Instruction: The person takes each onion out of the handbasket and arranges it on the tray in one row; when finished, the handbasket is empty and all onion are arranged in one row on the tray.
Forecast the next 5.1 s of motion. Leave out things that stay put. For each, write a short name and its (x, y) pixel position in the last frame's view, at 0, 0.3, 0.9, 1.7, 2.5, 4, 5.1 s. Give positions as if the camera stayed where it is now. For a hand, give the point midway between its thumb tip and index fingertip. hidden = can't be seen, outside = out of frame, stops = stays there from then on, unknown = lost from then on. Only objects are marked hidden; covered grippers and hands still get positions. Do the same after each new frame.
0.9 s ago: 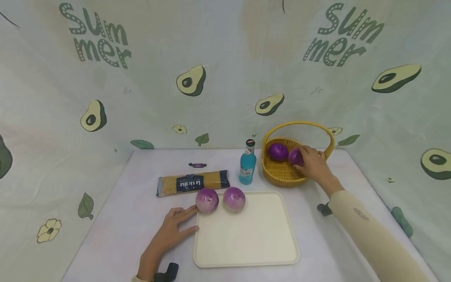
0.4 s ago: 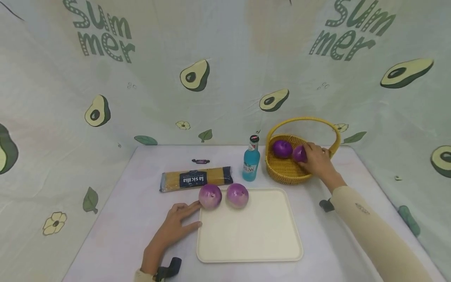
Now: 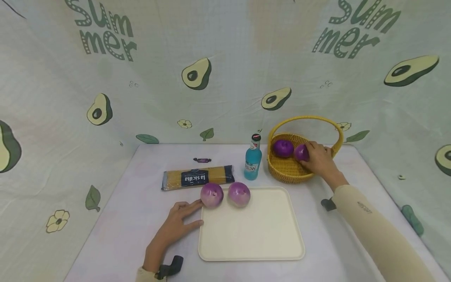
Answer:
purple onion: (302, 154) (302, 154) (301, 154) (300, 154) (298, 155) (293, 160) (288, 167)
right hand: (308, 153) (308, 153) (308, 154) (306, 155) (303, 154) (298, 162) (292, 169)

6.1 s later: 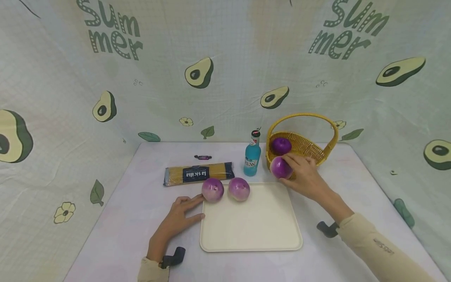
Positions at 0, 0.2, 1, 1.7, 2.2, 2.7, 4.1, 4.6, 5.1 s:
purple onion: (280, 168) (280, 169) (276, 174) (273, 177) (269, 181) (267, 184) (260, 187) (255, 187) (253, 187)
right hand: (284, 171) (282, 172) (278, 177) (275, 181) (272, 184) (269, 188) (262, 191) (257, 191) (255, 190)

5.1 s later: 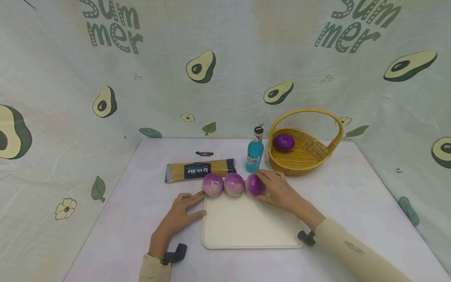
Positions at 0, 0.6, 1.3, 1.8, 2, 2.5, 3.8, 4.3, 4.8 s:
right hand: (258, 188) (274, 169) (289, 156) (292, 149) (294, 147) (294, 144) (290, 141) stops

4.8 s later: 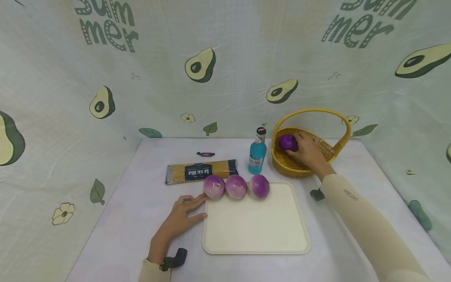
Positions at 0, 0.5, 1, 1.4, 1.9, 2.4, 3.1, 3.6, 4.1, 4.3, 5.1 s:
dark purple onion: (288, 143) (290, 145) (293, 148) (295, 150) (296, 152) (297, 155) (296, 158) (294, 166) (291, 175) (289, 179) (286, 187)
right hand: (294, 143) (296, 146) (299, 149) (301, 151) (303, 154) (303, 156) (302, 161) (300, 170) (297, 179) (295, 182) (292, 190)

